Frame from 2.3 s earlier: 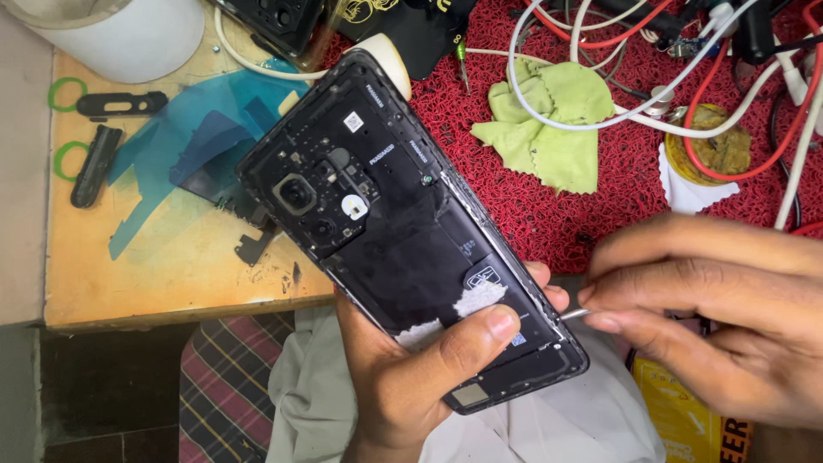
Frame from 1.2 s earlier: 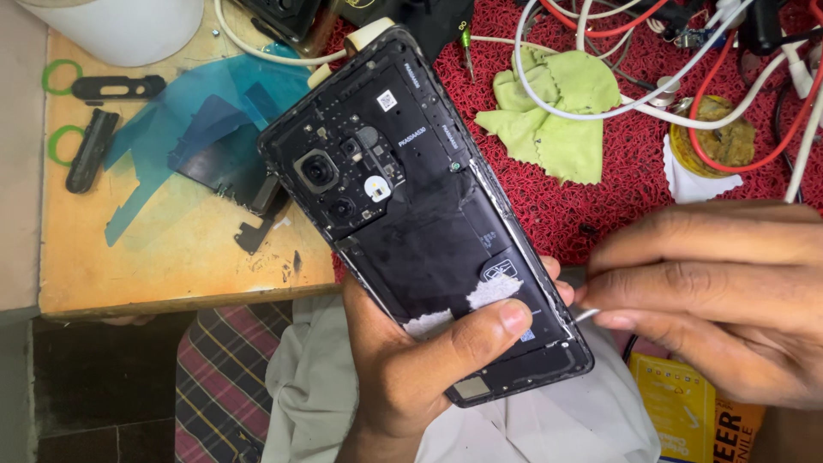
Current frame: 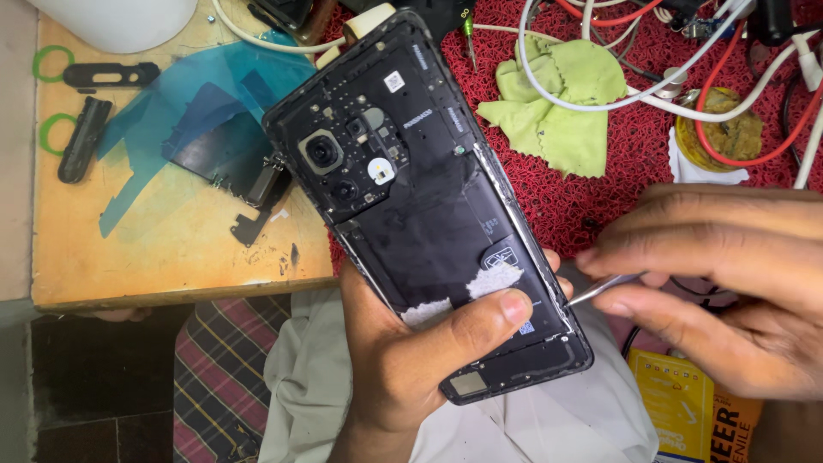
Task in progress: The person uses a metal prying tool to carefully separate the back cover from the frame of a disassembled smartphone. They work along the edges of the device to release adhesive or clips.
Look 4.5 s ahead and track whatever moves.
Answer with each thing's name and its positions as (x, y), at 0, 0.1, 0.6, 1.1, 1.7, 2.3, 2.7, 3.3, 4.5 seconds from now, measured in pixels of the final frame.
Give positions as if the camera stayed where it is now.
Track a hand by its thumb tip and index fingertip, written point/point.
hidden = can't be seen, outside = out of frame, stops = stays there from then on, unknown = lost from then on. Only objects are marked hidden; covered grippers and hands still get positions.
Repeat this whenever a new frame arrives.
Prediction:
black smartphone without back cover: (428, 212) (428, 213) (432, 214) (437, 216) (437, 218) (439, 217) (439, 218) (435, 216) (441, 226)
metal tweezers: (615, 283) (589, 298) (588, 297) (596, 293) (592, 294) (587, 295) (588, 295) (624, 310) (601, 346)
left hand: (506, 304)/(510, 233) (505, 305)/(507, 230) (511, 308)/(514, 245) (512, 311)/(509, 246) (510, 311)/(501, 239) (513, 307)/(509, 242) (510, 312)/(509, 246) (514, 307)/(509, 244) (522, 293)/(496, 237)
right hand: (605, 298)/(596, 252) (602, 297)/(600, 269) (604, 292)/(589, 265) (611, 295)/(596, 271) (612, 293)/(585, 274) (610, 298)/(589, 272) (605, 293)/(595, 269) (624, 316)/(621, 289) (612, 357)/(623, 334)

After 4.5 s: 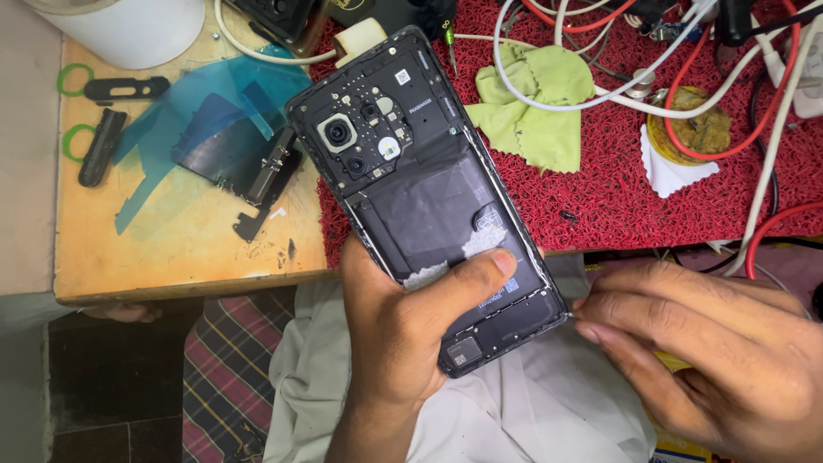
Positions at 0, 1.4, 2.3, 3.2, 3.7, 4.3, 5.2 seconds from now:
metal tweezers: (575, 314) (581, 313) (574, 309) (579, 314) (637, 307) (576, 354) hidden
left hand: (499, 260)/(475, 214) (500, 258)/(476, 211) (499, 256)/(475, 218) (497, 253)/(470, 204) (497, 240)/(467, 191) (506, 245)/(483, 199) (502, 256)/(477, 214)
right hand: (586, 324)/(592, 300) (592, 319)/(602, 295) (585, 321)/(593, 297) (583, 325)/(597, 304) (610, 319)/(607, 299) (536, 357)/(532, 342) (565, 362)/(562, 350)

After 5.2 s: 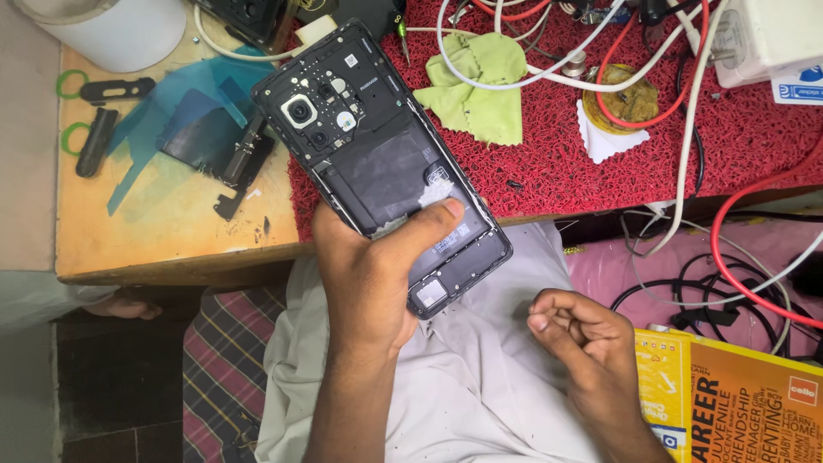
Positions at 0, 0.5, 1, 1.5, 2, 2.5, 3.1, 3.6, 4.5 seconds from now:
black smartphone without back cover: (382, 170) (381, 167) (383, 168) (386, 171) (381, 170) (378, 168) (371, 168) (395, 257) (512, 304)
metal tweezers: hidden hidden hidden (544, 338) hidden hidden (554, 262) (630, 221) (619, 265)
left hand: (452, 209)/(429, 174) (450, 208)/(423, 167) (453, 211)/(433, 174) (457, 215)/(436, 175) (452, 213)/(432, 177) (451, 211)/(430, 172) (447, 199)/(421, 163) (474, 263)/(420, 157) (490, 254)/(503, 252)
right hand: (537, 326)/(534, 315) (526, 344)/(521, 331) (544, 338)/(536, 327) (528, 347)/(524, 326) (546, 345)/(540, 337) (553, 347)/(538, 340) (534, 278)/(526, 241) (590, 215)/(559, 179) (582, 268)/(582, 239)

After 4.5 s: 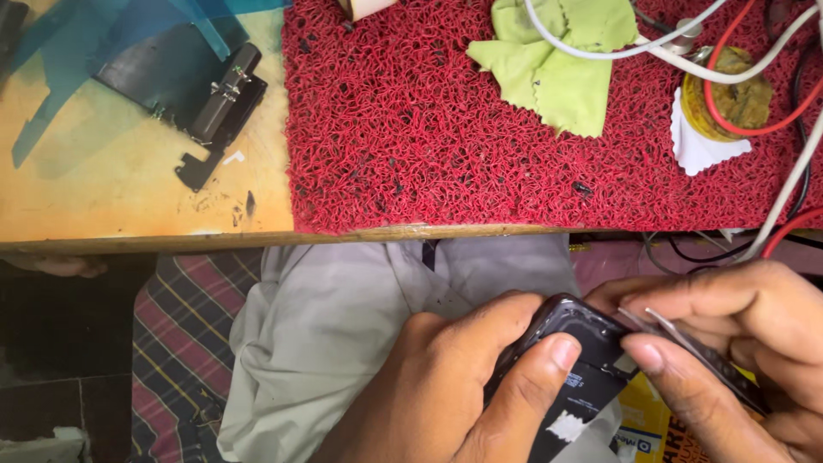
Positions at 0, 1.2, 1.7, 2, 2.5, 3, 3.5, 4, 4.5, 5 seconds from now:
black smartphone without back cover: (559, 392) (566, 380) (562, 381) (559, 381) (570, 386) (570, 387) (569, 415) outside outside (459, 317)
metal tweezers: (701, 356) (708, 389) (694, 396) (689, 396) (689, 380) (700, 396) (596, 411) outside outside (665, 408)
left hand: (558, 348)/(561, 328) (560, 382)/(556, 353) (557, 387)/(559, 347) (558, 389)/(557, 348) (569, 397)/(560, 357) (580, 412)/(562, 365) (568, 453)/(517, 446) outside outside/(448, 459) (506, 356)/(504, 302)
right hand: (646, 345)/(651, 308) (643, 388)/(620, 370) (641, 380)/(630, 362) (617, 366)/(604, 352) (632, 376)/(622, 361) (630, 377)/(627, 365) (602, 422)/(588, 399) (602, 456)/(574, 392) (599, 460)/(584, 433) (599, 391)/(622, 335)

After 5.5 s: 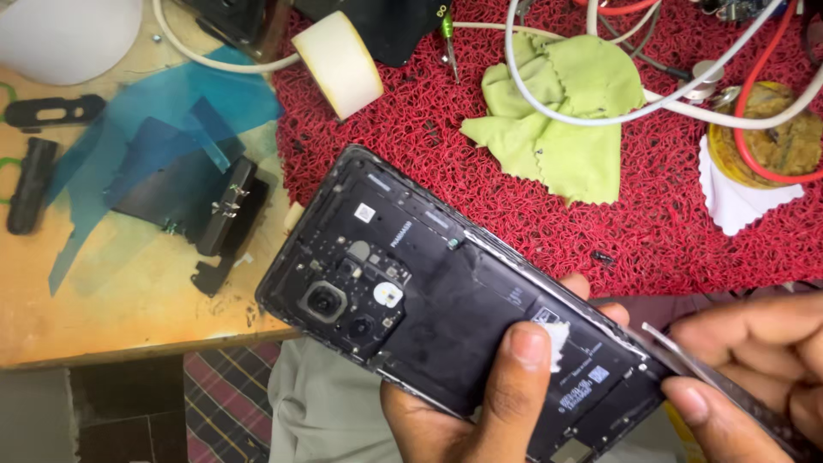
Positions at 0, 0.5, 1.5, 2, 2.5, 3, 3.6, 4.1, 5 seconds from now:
black smartphone without back cover: (463, 322) (441, 288) (434, 291) (430, 303) (424, 287) (424, 287) (422, 300) (432, 282) (431, 279)
metal tweezers: (720, 383) (696, 385) (654, 346) (637, 333) (625, 324) (617, 322) (669, 373) (680, 364) (637, 316)
left hand: (539, 341)/(507, 267) (528, 305)/(475, 232) (538, 310)/(488, 252) (541, 313)/(435, 255) (504, 304)/(465, 295) (508, 307)/(467, 295) (520, 321)/(444, 255) (539, 306)/(455, 229) (534, 300)/(527, 275)
right hand: (674, 385)/(703, 333) (694, 410)/(704, 370) (658, 364)/(654, 346) (634, 358)/(642, 338) (607, 348)/(616, 332) (600, 343)/(615, 331) (618, 379)/(636, 325) (634, 357)/(658, 328) (632, 347)/(634, 315)

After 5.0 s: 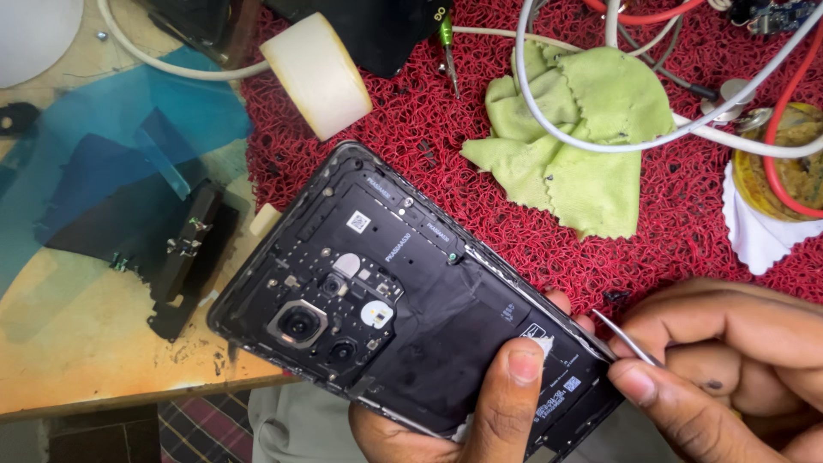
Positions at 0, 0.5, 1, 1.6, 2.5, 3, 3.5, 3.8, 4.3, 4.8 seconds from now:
black smartphone without back cover: (422, 316) (414, 316) (416, 309) (430, 322) (436, 327) (434, 322) (422, 328) (437, 326) stops
metal tweezers: (637, 350) (622, 343) (682, 374) (647, 330) (621, 349) (660, 373) (720, 370) (749, 368) (626, 343) (625, 357)
left hand: (530, 344)/(522, 311) (524, 348)/(499, 293) (529, 349)/(497, 282) (519, 370)/(503, 293) (523, 385)/(513, 309) (518, 381)/(505, 307) (511, 384)/(481, 287) (509, 370)/(511, 305) (517, 379)/(490, 289) (521, 376)/(512, 302)
right hand: (631, 382)/(634, 349) (611, 365)/(613, 342) (630, 379)/(664, 323) (658, 344)/(641, 293) (646, 374)/(618, 317) (667, 386)/(640, 337) (704, 356)/(661, 287) (714, 360)/(685, 284) (623, 386)/(618, 326) (616, 387)/(613, 350)

